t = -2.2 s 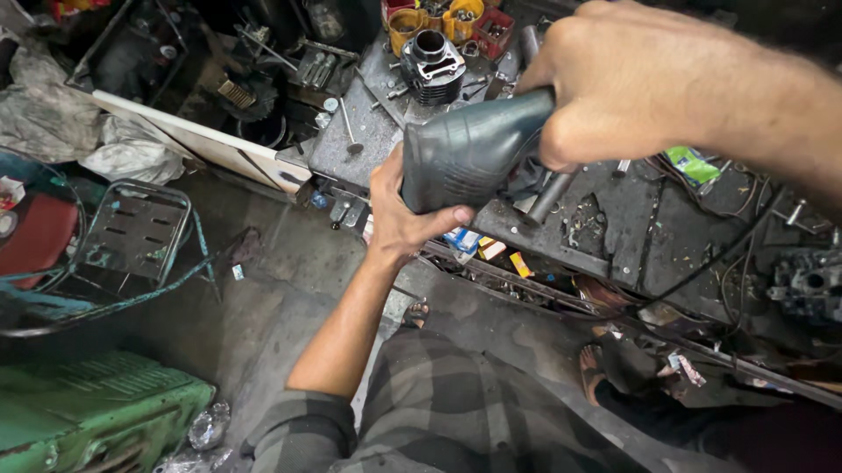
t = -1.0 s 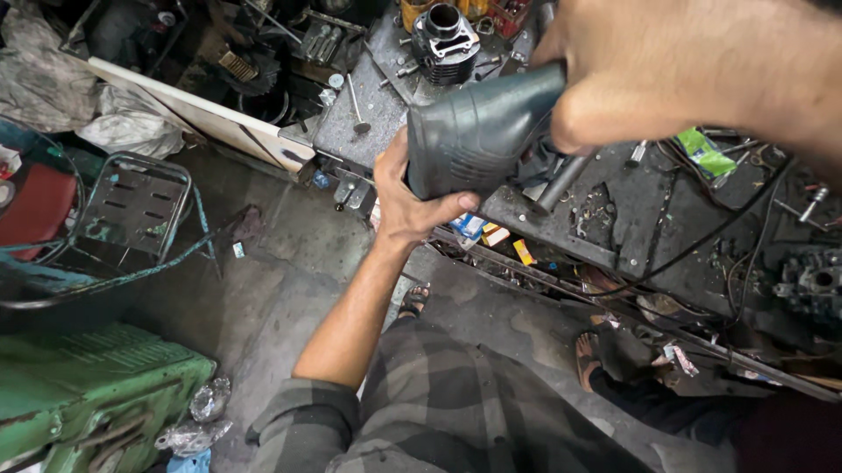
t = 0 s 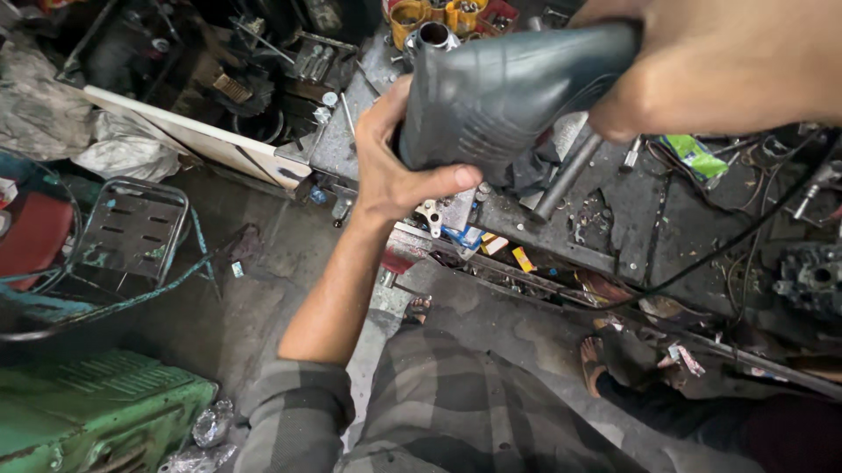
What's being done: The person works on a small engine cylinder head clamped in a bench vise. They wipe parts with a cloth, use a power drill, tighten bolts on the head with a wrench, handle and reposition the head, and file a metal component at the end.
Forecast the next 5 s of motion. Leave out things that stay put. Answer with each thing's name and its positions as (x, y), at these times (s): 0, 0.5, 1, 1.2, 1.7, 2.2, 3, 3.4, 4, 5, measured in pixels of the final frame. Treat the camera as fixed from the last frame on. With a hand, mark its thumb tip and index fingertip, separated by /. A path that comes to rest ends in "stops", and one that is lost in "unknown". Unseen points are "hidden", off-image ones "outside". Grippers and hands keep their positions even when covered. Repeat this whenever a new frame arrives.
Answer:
grey-green power drill: (497, 99) (457, 153) (454, 161) (455, 154) (393, 56) (382, 55) (383, 59) (385, 52) (368, 47) (551, 198)
left hand: (474, 177)/(449, 84) (431, 210)/(416, 134) (423, 219)/(401, 143) (426, 211)/(405, 135) (365, 109)/(345, 32) (346, 88)/(319, 17) (346, 94)/(329, 39) (337, 88)/(323, 27) (320, 79)/(312, 35) (463, 186)/(498, 108)
right hand: (602, 138)/(590, 89) (558, 147)/(556, 129) (529, 151)/(537, 140) (548, 144)/(543, 128) (472, 38)/(480, 29) (444, 32)/(459, 17) (436, 23)/outside (444, 22)/outside (392, 12)/outside (568, 232)/(563, 149)

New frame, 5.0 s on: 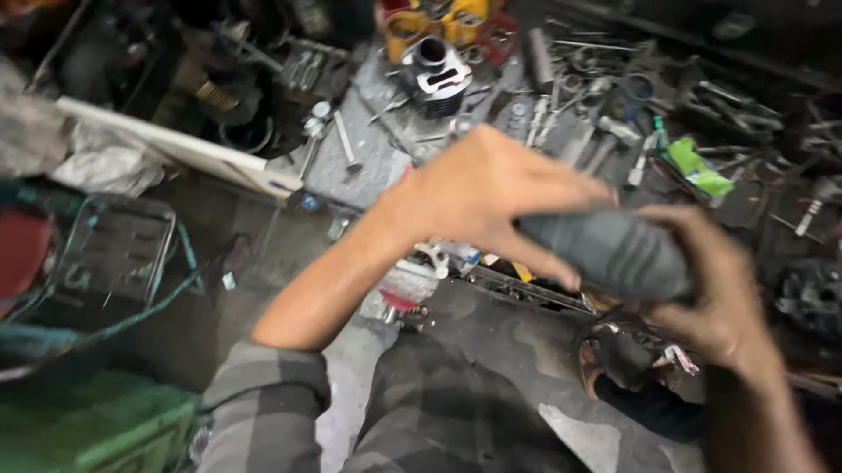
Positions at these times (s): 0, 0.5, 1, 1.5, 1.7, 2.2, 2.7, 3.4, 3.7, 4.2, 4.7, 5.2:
grey-green power drill: (612, 252) (574, 394) (639, 281) (627, 239) (628, 239) (627, 240) (644, 242) stops
dark cloth rag: (530, 187) (530, 187) (530, 187) (530, 187) (530, 187) (530, 187) (530, 187) (563, 192) (582, 183) stops
thin steel threading tap: hidden (470, 157) (470, 157) (470, 157) (470, 157) (470, 157) (470, 157) (470, 157) (470, 157) (468, 154) (553, 174) (595, 266)
left hand: (568, 288)/(608, 207) (598, 424)/(628, 397) (438, 351)/(445, 324) (364, 298)/(366, 285) (376, 265)/(377, 255) (345, 206)/(349, 196) (331, 291)/(322, 285) (358, 246)/(363, 228) (361, 239)/(364, 224) (368, 230)/(362, 215) (381, 247)/(372, 233) (637, 253)/(631, 240)
right hand: (645, 301)/(643, 219) (552, 447)/(556, 409) (628, 333)/(670, 283) (573, 250)/(630, 220) (575, 247)/(626, 216) (583, 264)/(640, 244) (531, 232)/(572, 197) (582, 185)/(597, 152) (503, 160)/(502, 141) (482, 146)/(482, 138) (558, 178)/(559, 175) (606, 277)/(599, 269)

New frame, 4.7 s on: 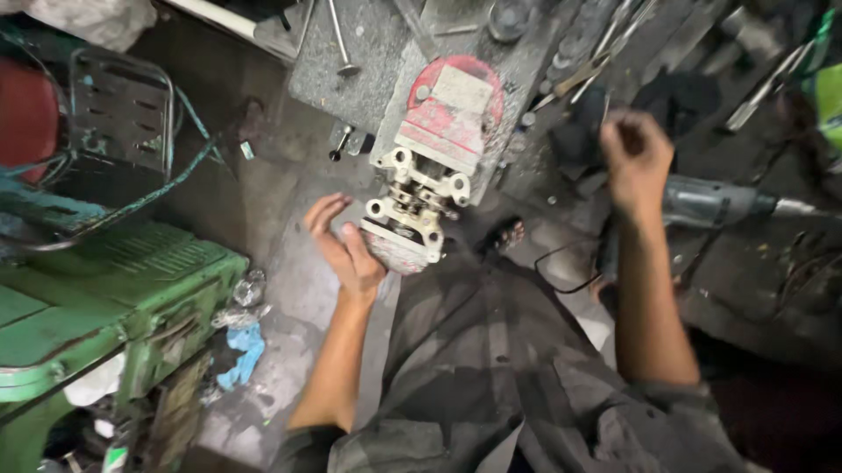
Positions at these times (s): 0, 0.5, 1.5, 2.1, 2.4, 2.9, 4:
dark cloth rag: (645, 112) (645, 112) (639, 113) (631, 128) (667, 122) (631, 91) (631, 91)
thin steel threading tap: (605, 108) (612, 250) (587, 206) (578, 205) (547, 196) (551, 183) (632, 188)
left hand: (349, 223)/(339, 204) (658, 281)/(657, 266) (608, 216)/(616, 219) (586, 216)/(592, 215) (555, 205)/(562, 201) (570, 193)/(571, 184) outside
right hand: (605, 126)/(609, 122) (621, 267)/(617, 255) (625, 182)/(644, 141) (688, 152)/(688, 136) (738, 128)/(745, 122) (606, 169)/(597, 153) (631, 206)/(620, 205)

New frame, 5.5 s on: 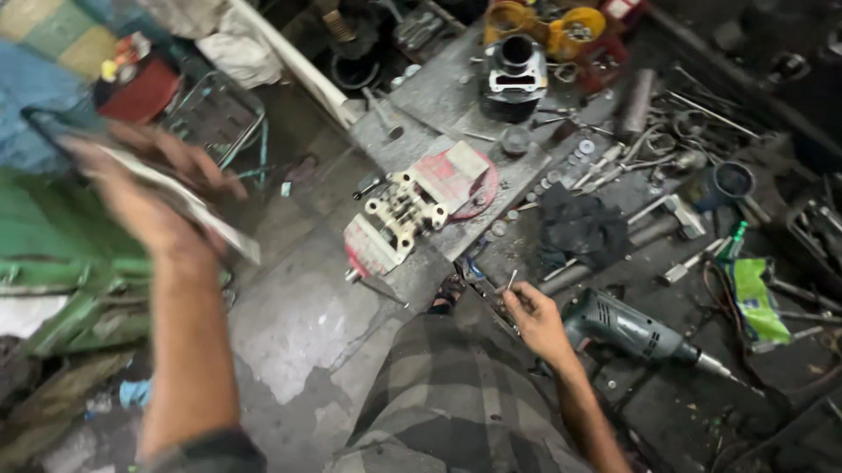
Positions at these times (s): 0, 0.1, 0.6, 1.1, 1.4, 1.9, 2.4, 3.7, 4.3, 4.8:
silver tap wrench: (178, 197) (267, 273) (352, 422) (372, 354) (322, 378) (239, 416) (252, 367) (319, 299) (372, 243) (376, 260)
thin steel threading tap: (510, 280) (507, 282) (458, 323) (376, 391) (294, 418) (204, 452) (240, 386) (314, 310) hidden hidden
left hand: (97, 161)/(155, 160) (239, 233)/(260, 249) (347, 397)/(360, 393) (362, 385)/(367, 364) (301, 412)/(309, 394) (228, 444)/(231, 421) (211, 402)/(210, 383) (303, 304)/(307, 301) (349, 236)/(357, 243) (356, 256)/(360, 255)
right hand: (507, 298)/(503, 298) (501, 301)/(496, 299) (461, 337)/(453, 324) (389, 399)/(392, 385) (304, 430)/(310, 420) (215, 466)/(223, 456) (245, 391)/(248, 384) (328, 321)/(330, 308) (345, 328)/(363, 314) (359, 341)/(379, 329)

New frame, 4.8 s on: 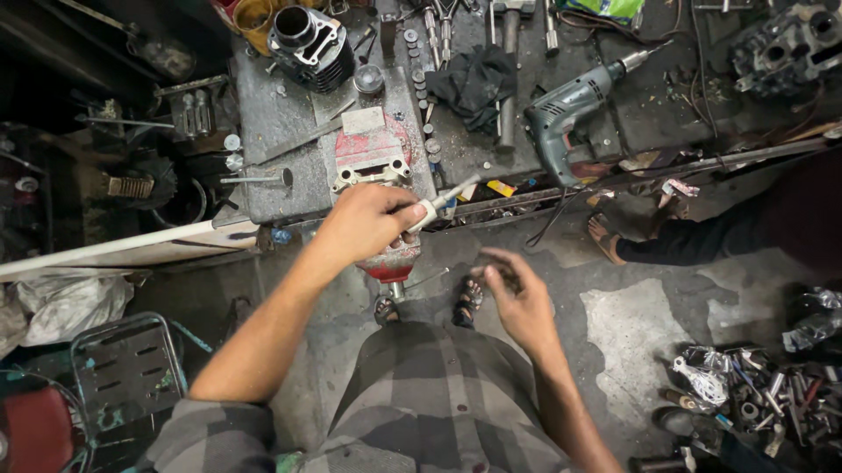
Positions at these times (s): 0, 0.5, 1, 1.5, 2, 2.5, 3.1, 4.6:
silver tap wrench: (424, 214) (434, 227) (419, 235) (410, 218) (410, 208) (416, 211) (420, 211) (412, 210)
left hand: (422, 210)/(417, 214) (419, 224)/(441, 221) (428, 221)/(444, 210) (406, 266)/(401, 235) (390, 164)/(375, 117) (402, 201)/(389, 174) (353, 218)/(358, 210) (377, 161)/(383, 157)
right hand: (487, 270)/(485, 249) (454, 256)/(461, 257) (413, 259)/(434, 271) (420, 153)/(416, 145) (441, 257)/(447, 267) (430, 222)/(440, 226) (476, 198)/(480, 194) (452, 245)/(460, 260)

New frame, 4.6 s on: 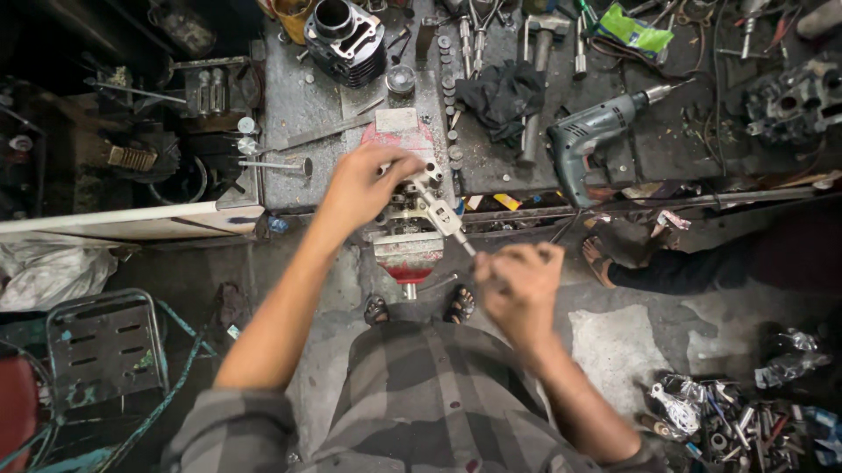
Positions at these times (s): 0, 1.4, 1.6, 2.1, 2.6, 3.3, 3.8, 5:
left hand: (413, 166)/(419, 162) (469, 170)/(492, 152) (435, 209)/(429, 188) (386, 227)/(398, 214) (477, 177)/(487, 154) (482, 183)/(510, 147) (405, 261)/(404, 244) (406, 259)/(421, 226)
right hand: (481, 257)/(487, 273) (420, 264)/(437, 287) (470, 209)/(480, 217) (498, 224)/(503, 223) (419, 254)/(425, 260) (398, 271)/(413, 279) (493, 191)/(496, 184) (518, 206)/(522, 199)

